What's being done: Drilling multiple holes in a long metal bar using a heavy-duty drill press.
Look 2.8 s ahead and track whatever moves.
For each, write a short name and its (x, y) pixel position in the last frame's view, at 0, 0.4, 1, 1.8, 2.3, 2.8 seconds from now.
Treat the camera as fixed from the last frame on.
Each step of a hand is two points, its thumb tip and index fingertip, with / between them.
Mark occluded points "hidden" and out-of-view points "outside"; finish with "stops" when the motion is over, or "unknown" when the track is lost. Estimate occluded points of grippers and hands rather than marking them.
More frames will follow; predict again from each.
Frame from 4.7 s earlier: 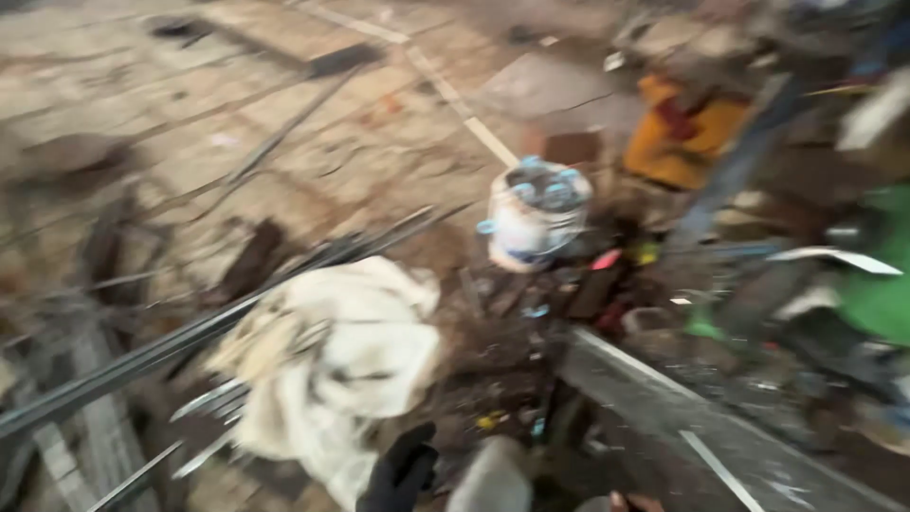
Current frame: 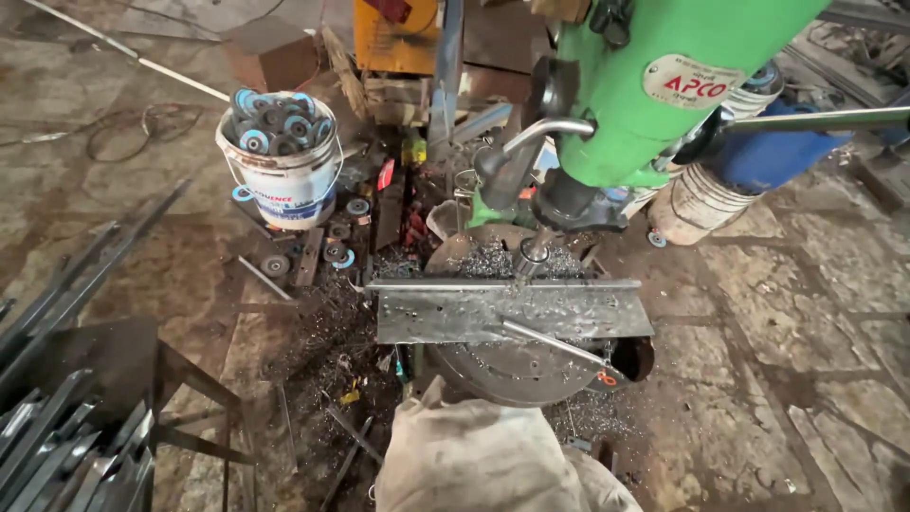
short metal rod: (555, 343) (555, 343) (526, 320) (603, 312) hidden hidden
drill press feed handle: (796, 122) (796, 122) (796, 122) (796, 122) (796, 122) (766, 125)
left hand: (448, 467)/(407, 428) (450, 420)/(409, 393) (425, 438)/(414, 402) (405, 423)/(404, 404) unknown

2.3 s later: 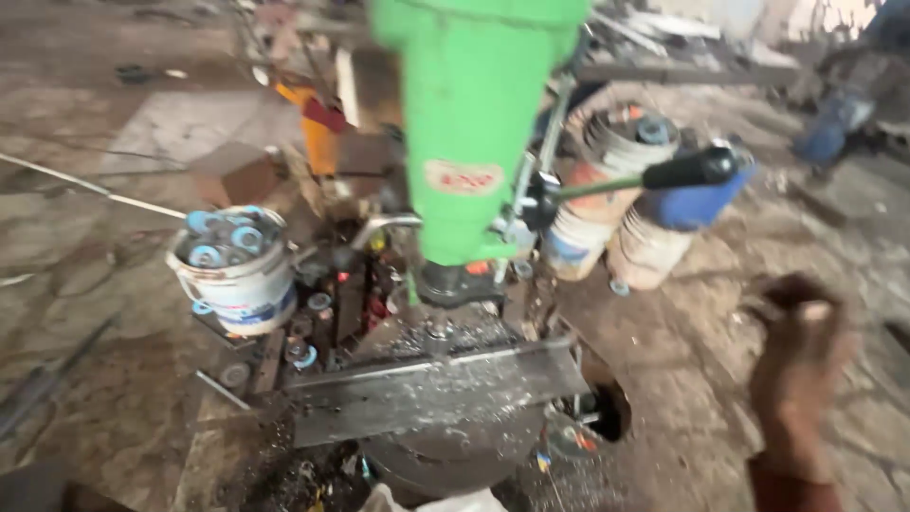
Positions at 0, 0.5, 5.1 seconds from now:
drill press feed handle: (604, 186) (624, 194) hidden
right hand: (813, 314)/(796, 294) (765, 109)/(718, 143) unknown

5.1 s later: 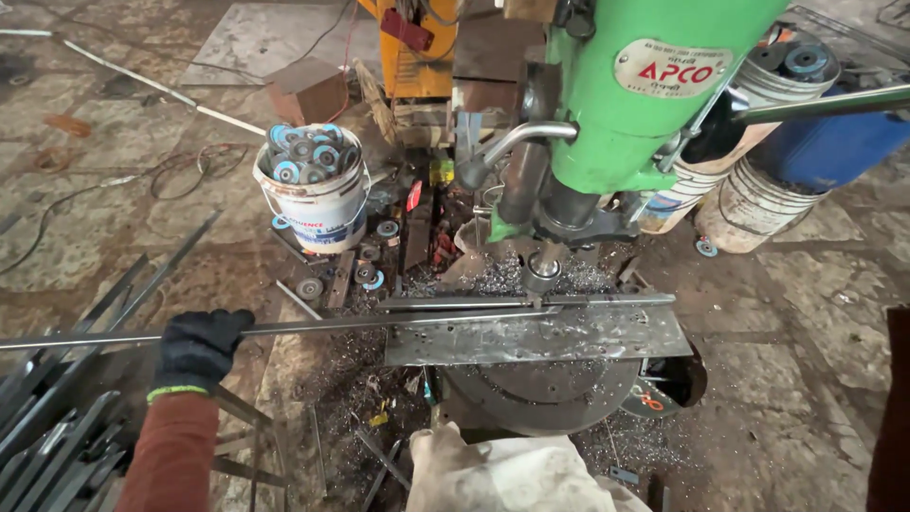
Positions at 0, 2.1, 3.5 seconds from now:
long metal bar: (270, 329) (288, 310) (274, 313)
left hand: (233, 328)/(249, 315) (389, 308)/(371, 303) (387, 315)/(368, 306)

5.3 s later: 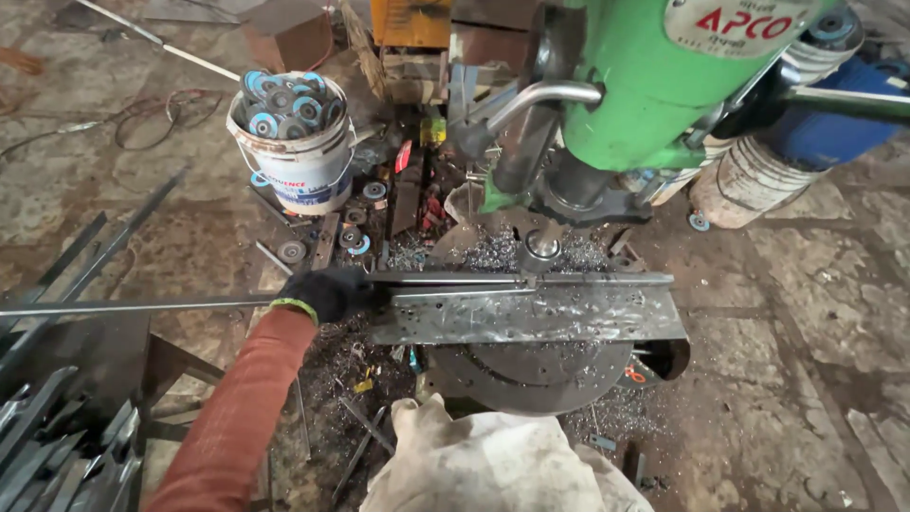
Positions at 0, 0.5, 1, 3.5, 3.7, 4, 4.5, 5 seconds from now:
long metal bar: (263, 300) (266, 291) (271, 295) (259, 307) (252, 310) (244, 301) (274, 287) (270, 287)
drill press feed handle: hidden hidden (814, 155) (759, 186) (721, 208) (726, 225) (694, 258) (691, 254)
left hand: (383, 302)/(363, 294) (386, 298)/(366, 291) (382, 300)/(357, 289) (364, 315)/(359, 304) (364, 320)/(355, 312) (372, 316)/(359, 289) (385, 301)/(369, 275) (386, 301)/(370, 274)

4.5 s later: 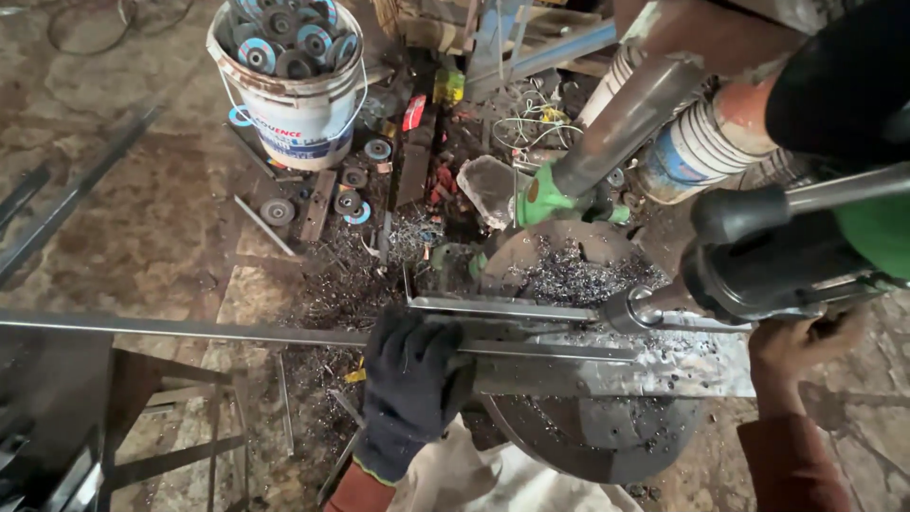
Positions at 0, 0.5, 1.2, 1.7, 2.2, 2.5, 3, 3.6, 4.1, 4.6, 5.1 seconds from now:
long metal bar: (320, 337) (314, 335) (300, 341) (274, 339) (266, 318) stops
drill press feed handle: (825, 320) (831, 319) outside outside outside outside outside outside outside outside outside
left hand: (471, 363)/(453, 328) (471, 363)/(455, 327) (397, 346)/(383, 332) (394, 340)/(395, 324) (378, 321)/(373, 316) (388, 314)/(388, 301) (374, 311)/(381, 297) (384, 311)/(383, 299) (383, 308)/(380, 297) (380, 309)/(371, 299) (369, 320)/(385, 303)
right hand: (808, 299)/(846, 286) (818, 304)/(870, 293) outside outside outside outside outside outside outside outside outside

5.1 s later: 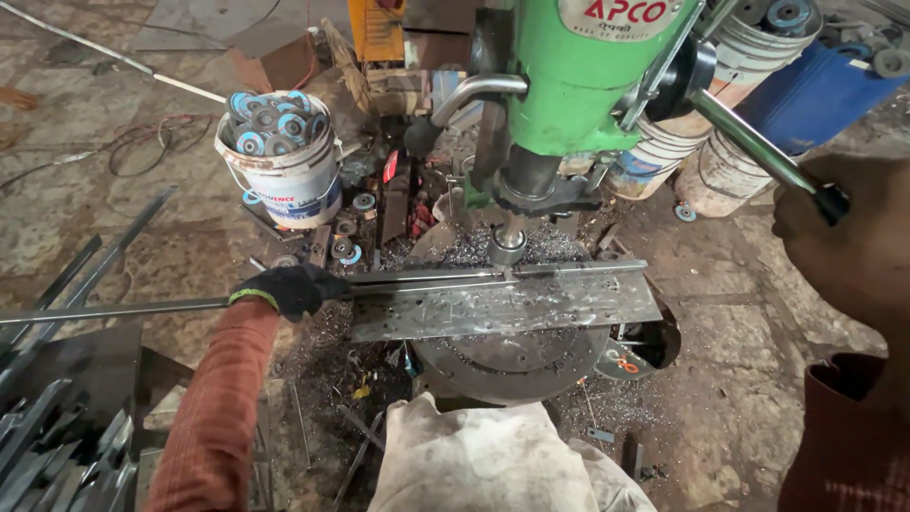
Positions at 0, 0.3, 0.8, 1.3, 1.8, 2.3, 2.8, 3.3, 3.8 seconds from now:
drill press feed handle: (751, 144) (748, 144) (740, 152) (734, 150) (725, 156) (682, 179) (658, 174) (654, 167) (644, 162)
left hand: (331, 299)/(347, 288) (332, 298)/(348, 288) (337, 295)/(345, 290) (355, 285)/(337, 287) (359, 279)/(336, 305) (361, 282)/(338, 301) (342, 295)/(335, 302) (358, 279)/(337, 306) (353, 283)/(335, 296)
right hand: (786, 191)/(785, 188) (781, 197)/(782, 190) (777, 202)/(778, 200) (766, 205)/(784, 210) (752, 220)/(772, 235) (675, 251)/(693, 246) (639, 218)/(642, 242) (634, 212)/(634, 239) (622, 197)/(623, 219)

